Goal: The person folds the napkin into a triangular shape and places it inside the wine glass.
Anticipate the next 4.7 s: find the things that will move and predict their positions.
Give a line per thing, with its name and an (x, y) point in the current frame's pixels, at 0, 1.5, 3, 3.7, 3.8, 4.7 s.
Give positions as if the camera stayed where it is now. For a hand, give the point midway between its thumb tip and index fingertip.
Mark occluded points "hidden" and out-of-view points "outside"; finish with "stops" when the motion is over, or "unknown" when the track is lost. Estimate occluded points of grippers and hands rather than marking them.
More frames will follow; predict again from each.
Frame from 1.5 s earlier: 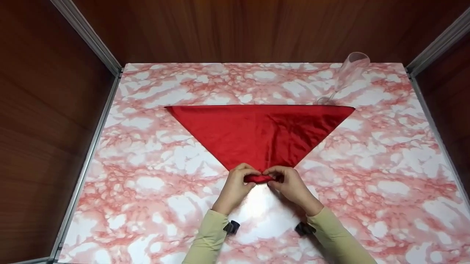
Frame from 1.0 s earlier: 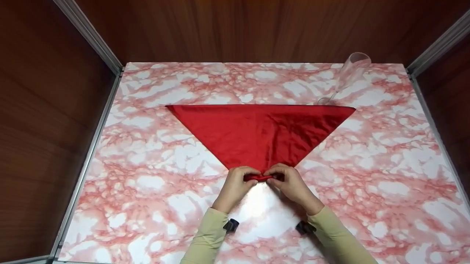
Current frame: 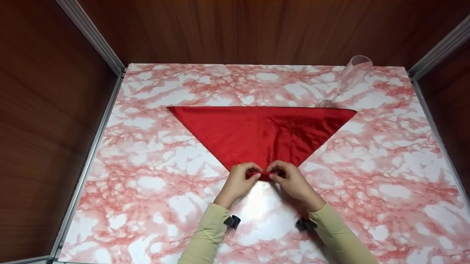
left hand: (265, 171) (265, 171) (267, 164) (266, 161) stops
right hand: (272, 172) (271, 165) (268, 162) (271, 160) stops

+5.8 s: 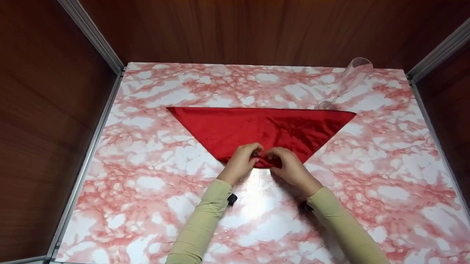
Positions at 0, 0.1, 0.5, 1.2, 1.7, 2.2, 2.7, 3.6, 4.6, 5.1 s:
left hand: (264, 153) (264, 153) (267, 156) (266, 150) (265, 148) (265, 144) stops
right hand: (271, 159) (271, 159) (272, 155) (275, 151) (276, 149) (273, 149) (273, 147) (276, 140) stops

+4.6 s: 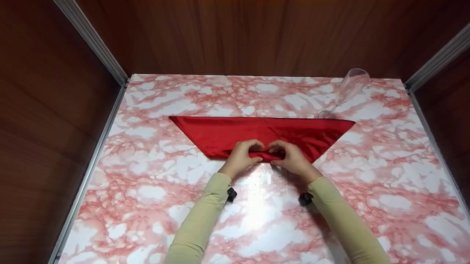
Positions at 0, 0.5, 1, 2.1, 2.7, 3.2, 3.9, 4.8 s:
right hand: (272, 152) (273, 149) (275, 150) (274, 151) (272, 150) (274, 149) (279, 141) (276, 145)

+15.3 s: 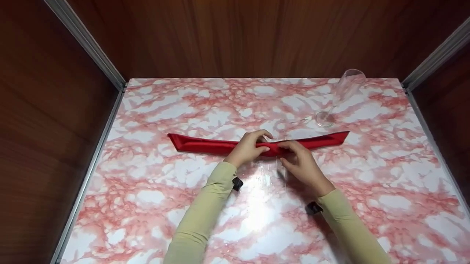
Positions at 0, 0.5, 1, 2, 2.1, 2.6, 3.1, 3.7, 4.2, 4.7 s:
red satin napkin: (273, 150) (275, 147) (279, 140) (284, 129) (283, 129) (279, 134) (274, 142) (276, 142) stops
left hand: (275, 141) (278, 138) (284, 131) (291, 114) (290, 111) (291, 107) (286, 108) (285, 101) stops
right hand: (283, 150) (285, 146) (292, 138) (303, 117) (303, 116) (302, 110) (298, 106) (299, 106) (310, 101) (294, 114)

